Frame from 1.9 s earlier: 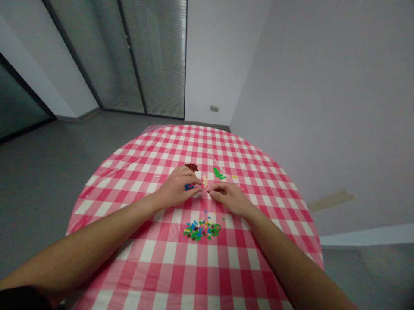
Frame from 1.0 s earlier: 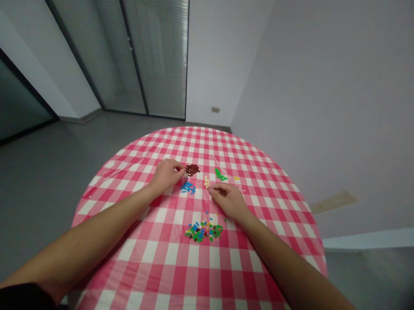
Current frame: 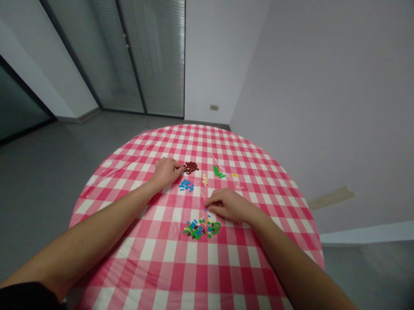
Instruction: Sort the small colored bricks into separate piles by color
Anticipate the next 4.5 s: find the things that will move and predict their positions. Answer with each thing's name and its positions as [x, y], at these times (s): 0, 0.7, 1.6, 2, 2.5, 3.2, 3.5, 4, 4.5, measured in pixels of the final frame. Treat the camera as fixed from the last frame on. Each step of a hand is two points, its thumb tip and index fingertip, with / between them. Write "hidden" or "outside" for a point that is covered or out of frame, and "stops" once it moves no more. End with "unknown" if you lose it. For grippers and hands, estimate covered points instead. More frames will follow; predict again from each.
small blue brick: [210, 216] [209, 215] [209, 201] [208, 197] [203, 196] [195, 194] [191, 193] hidden hidden
small green brick: [224, 217] [224, 217] [224, 217] [224, 217] [223, 212] [220, 195] [221, 187] [219, 183] hidden
left hand: [184, 167]/[183, 169] [203, 202]/[205, 202] [205, 203]/[204, 203] [207, 203]/[209, 202] [206, 202]/[206, 204] [193, 195]/[192, 198] [191, 194]/[189, 198] [192, 194]/[191, 195] [195, 210]/[195, 212]
right hand: [211, 208]/[203, 211] [211, 213]/[208, 217] [212, 202]/[209, 206] [221, 202]/[216, 207] [227, 210]/[228, 215] [224, 193]/[220, 197] [223, 186]/[221, 190] [220, 186]/[216, 187] [224, 218]/[220, 222]

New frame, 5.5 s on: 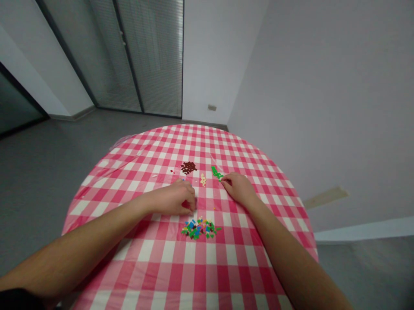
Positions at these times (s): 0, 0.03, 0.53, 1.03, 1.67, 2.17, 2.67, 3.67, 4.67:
left hand: [192, 214]/[192, 216] [192, 215]/[192, 217] [190, 226]/[197, 226] [189, 225]/[193, 224] [189, 214]/[187, 220] [186, 212]/[188, 216] [186, 211]/[188, 215] [187, 207]/[188, 217] [180, 206]/[179, 213]
right hand: [222, 181]/[220, 182] [222, 181]/[220, 182] [219, 179]/[219, 182] [204, 210]/[203, 211] [201, 226]/[196, 230] [199, 227]/[196, 234] [199, 225]/[196, 231] [199, 224]/[194, 228] [198, 237]/[193, 241]

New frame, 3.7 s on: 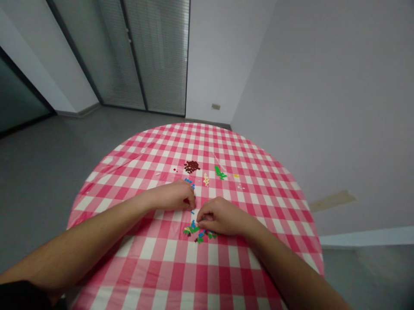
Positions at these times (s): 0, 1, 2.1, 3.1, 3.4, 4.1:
left hand: [190, 206]/[191, 216] [183, 204]/[182, 212] [188, 199]/[185, 206] [188, 199]/[190, 206] stops
right hand: [201, 224]/[197, 227] [200, 237]/[195, 241] [198, 205]/[198, 209] [201, 203]/[198, 205] [199, 204]/[196, 204] [200, 213]/[197, 212]

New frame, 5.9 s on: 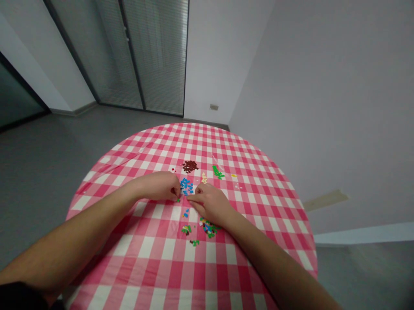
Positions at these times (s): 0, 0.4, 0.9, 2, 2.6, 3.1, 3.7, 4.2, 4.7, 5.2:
small green brick: [178, 201] [185, 199] [197, 193] hidden hidden hidden hidden hidden hidden hidden
small blue brick: [186, 215] [186, 215] [186, 215] [186, 215] [191, 199] [192, 191] hidden hidden hidden hidden
small yellow brick: hidden hidden hidden hidden hidden hidden hidden [201, 190] [235, 174] [234, 175]
left hand: [174, 197]/[173, 203] [180, 197]/[180, 202] [197, 193]/[197, 196] [183, 199]/[188, 204] [179, 196]/[183, 202] [180, 199]/[182, 204] [187, 205]/[189, 211] [200, 191]/[200, 194] [202, 203]/[208, 205] [203, 212]/[206, 217]
right hand: [190, 200]/[189, 201] [204, 192]/[202, 193] [199, 197]/[197, 196] [202, 197]/[200, 198] [190, 202]/[191, 203] [197, 198]/[192, 197] [201, 195]/[197, 195] [203, 191]/[199, 191] [235, 175]/[233, 176] [235, 174]/[235, 177]

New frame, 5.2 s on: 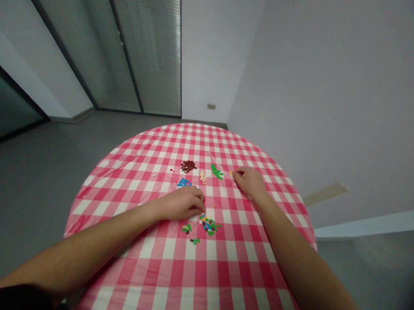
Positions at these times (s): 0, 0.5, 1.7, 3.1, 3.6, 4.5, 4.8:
left hand: [203, 210]/[206, 215] [203, 214]/[206, 220] [204, 190]/[205, 194] [202, 186]/[203, 192] [198, 194]/[199, 201] [181, 227]/[183, 231] [187, 224]/[188, 230]
right hand: [234, 172]/[234, 175] [230, 172]/[228, 169] [203, 189]/[203, 190] [204, 188]/[200, 188] [207, 187]/[204, 191] [233, 172]/[230, 173] [235, 172]/[233, 175]

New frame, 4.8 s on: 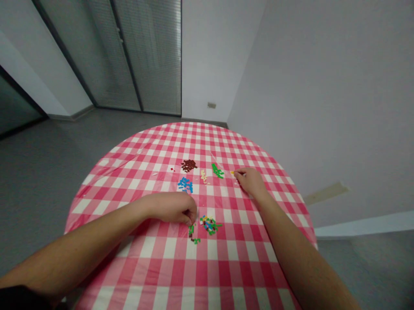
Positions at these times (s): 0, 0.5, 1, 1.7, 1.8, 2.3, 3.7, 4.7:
small yellow brick: hidden [196, 210] [201, 198] [231, 172] stops
small blue brick: hidden hidden hidden [199, 217] [199, 217] [199, 217] [199, 215] [191, 192]
left hand: [187, 223]/[188, 229] [197, 209]/[197, 212] [202, 197]/[203, 200] [200, 189]/[201, 189] [200, 188]/[200, 189] [201, 184]/[197, 181] [195, 214]/[197, 222] [180, 223]/[184, 229]
right hand: [235, 172]/[233, 174] [227, 175]/[223, 175] [203, 198]/[199, 198] [231, 173]/[228, 173] [235, 173]/[233, 173] [210, 183]/[209, 180] [206, 215]/[199, 220] [196, 193]/[191, 194]

